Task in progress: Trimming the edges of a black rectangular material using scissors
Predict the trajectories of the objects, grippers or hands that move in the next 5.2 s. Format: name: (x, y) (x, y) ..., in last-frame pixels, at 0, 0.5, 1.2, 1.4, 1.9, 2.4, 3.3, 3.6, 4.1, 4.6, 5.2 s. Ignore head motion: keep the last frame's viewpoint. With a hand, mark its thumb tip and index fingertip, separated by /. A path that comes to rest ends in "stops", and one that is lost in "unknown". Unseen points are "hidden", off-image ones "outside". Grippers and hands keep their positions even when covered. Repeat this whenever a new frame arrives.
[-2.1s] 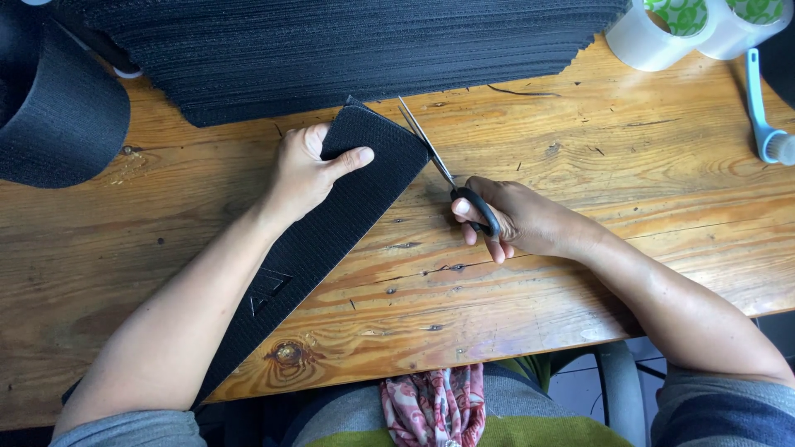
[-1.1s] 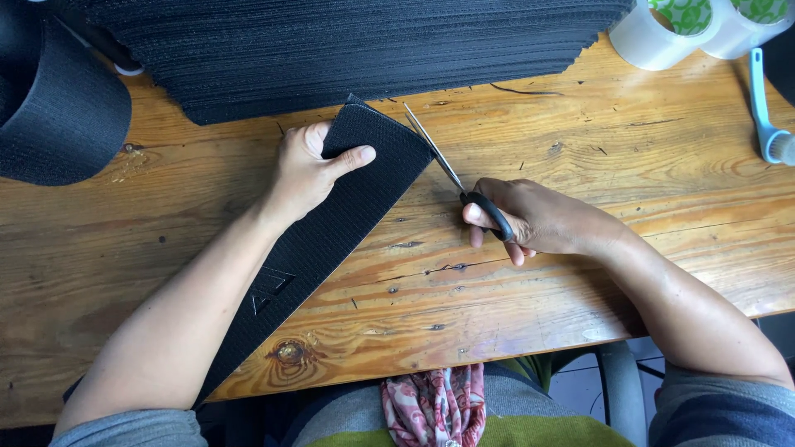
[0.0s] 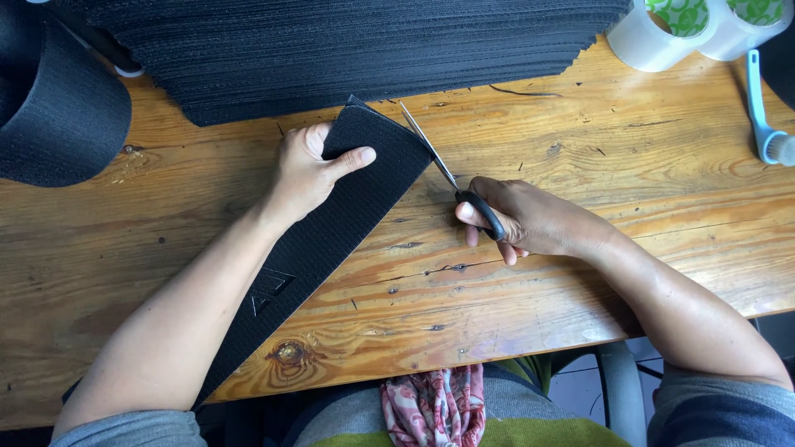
right hand: (454, 212)/(476, 232) (454, 211)/(474, 228) (462, 216)/(483, 228) (463, 213)/(484, 226) (461, 216)/(482, 220) (466, 220)/(482, 203) (471, 215)/(485, 191) stops

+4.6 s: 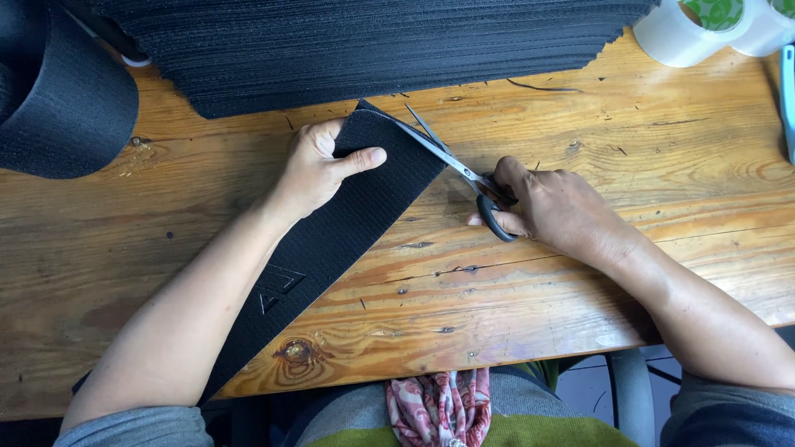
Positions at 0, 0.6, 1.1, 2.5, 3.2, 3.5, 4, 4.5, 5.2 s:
left hand: (384, 149)/(384, 131) (387, 150)/(385, 133) (386, 153)/(385, 133) (384, 169)/(383, 151) (384, 168)/(385, 151) (384, 169)/(384, 152) (387, 170)/(388, 149) (391, 169)/(391, 144) (393, 172)/(395, 142)
right hand: (487, 218)/(503, 189) (485, 216)/(502, 189) (478, 218)/(503, 191) (482, 223)/(502, 195) (478, 222)/(502, 196) (471, 227)/(496, 206) (475, 230)/(501, 202) stops

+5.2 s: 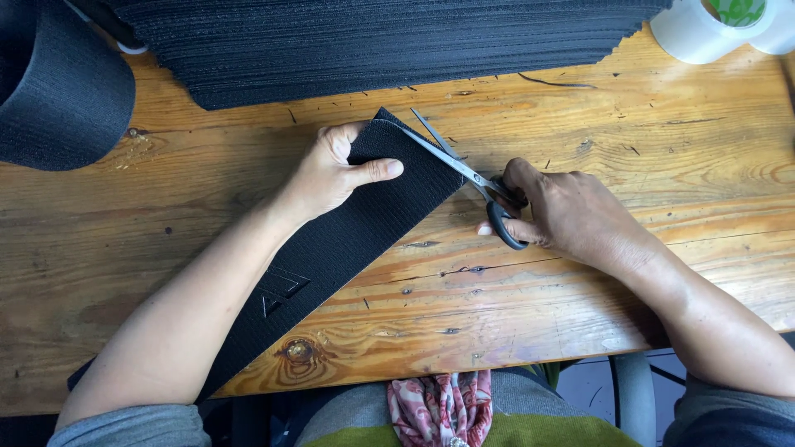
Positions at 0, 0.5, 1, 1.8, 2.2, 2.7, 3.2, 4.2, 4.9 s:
black-handled scissors: (477, 179) (477, 175) (476, 174) (472, 172) (471, 170) (510, 140) (505, 138) (508, 146) (490, 175)
left hand: (400, 168)/(402, 137) (399, 167)/(402, 143) (406, 172)/(410, 151) (407, 171)/(411, 151) (405, 171)/(409, 152) (408, 171)/(411, 153) (413, 172)/(413, 162) (410, 147)/(410, 144) (410, 154)/(385, 177)
right hand: (488, 228)/(516, 200) (492, 223)/(518, 191) (493, 217)/(517, 189) (485, 215)/(512, 185) (485, 213)/(512, 186) (504, 174)/(520, 162) (464, 188)/(482, 144) (498, 209)/(510, 180) (503, 226)/(523, 207)

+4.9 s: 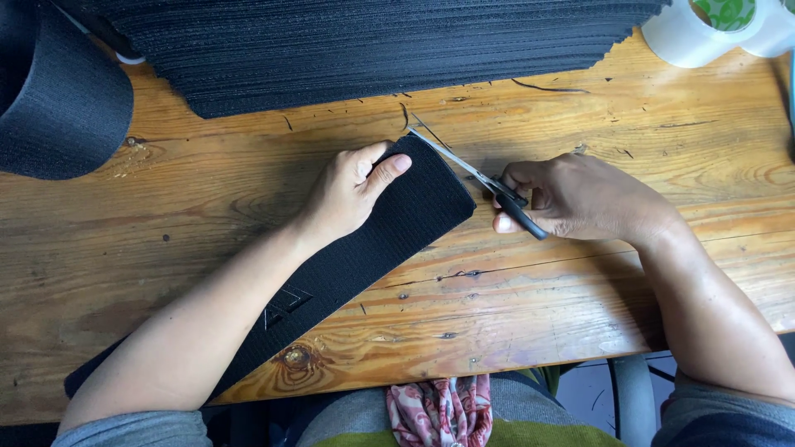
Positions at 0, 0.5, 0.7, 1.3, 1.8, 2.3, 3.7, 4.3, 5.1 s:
black-handled scissors: (484, 180) (465, 176) (463, 174) (463, 175) (490, 160) (484, 162) (481, 177) (504, 134) (475, 155)
left hand: (404, 159)/(380, 183) (397, 161)/(402, 162) (397, 160)/(404, 161) (399, 159)/(399, 173) (398, 157)/(395, 177) (408, 160)/(371, 179) (401, 153)/(404, 165) (403, 158)/(402, 164) (411, 164)/(416, 153)
right hand: (498, 230)/(518, 211) (475, 217)/(501, 202) (477, 214)/(496, 199) (475, 216)/(492, 208) (498, 203)/(507, 185) (501, 201)/(500, 187) (489, 210)/(500, 199) (475, 195)/(489, 157) (463, 192)/(473, 162)

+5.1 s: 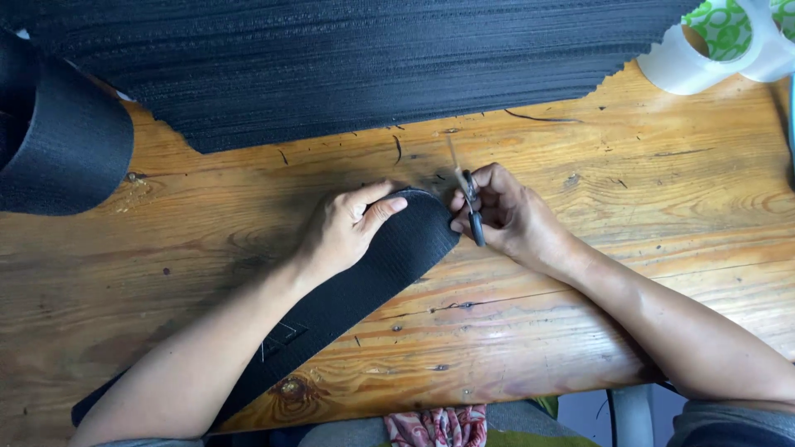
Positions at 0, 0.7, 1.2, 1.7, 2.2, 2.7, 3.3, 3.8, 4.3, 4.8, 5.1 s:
black-handled scissors: (466, 189) (479, 196) (490, 190) (470, 200) (458, 205) (447, 190) (445, 186) (445, 184) (446, 180) (461, 183) (457, 186)
right hand: (454, 226)/(464, 195) (490, 239)/(491, 207) (498, 233)/(496, 211) (489, 243)/(494, 211) (484, 248)/(485, 212) (486, 223)/(481, 177) (483, 222)/(476, 161) (483, 219)/(479, 164) (481, 210)/(481, 178) (496, 216)/(488, 175) (496, 214)/(497, 179)

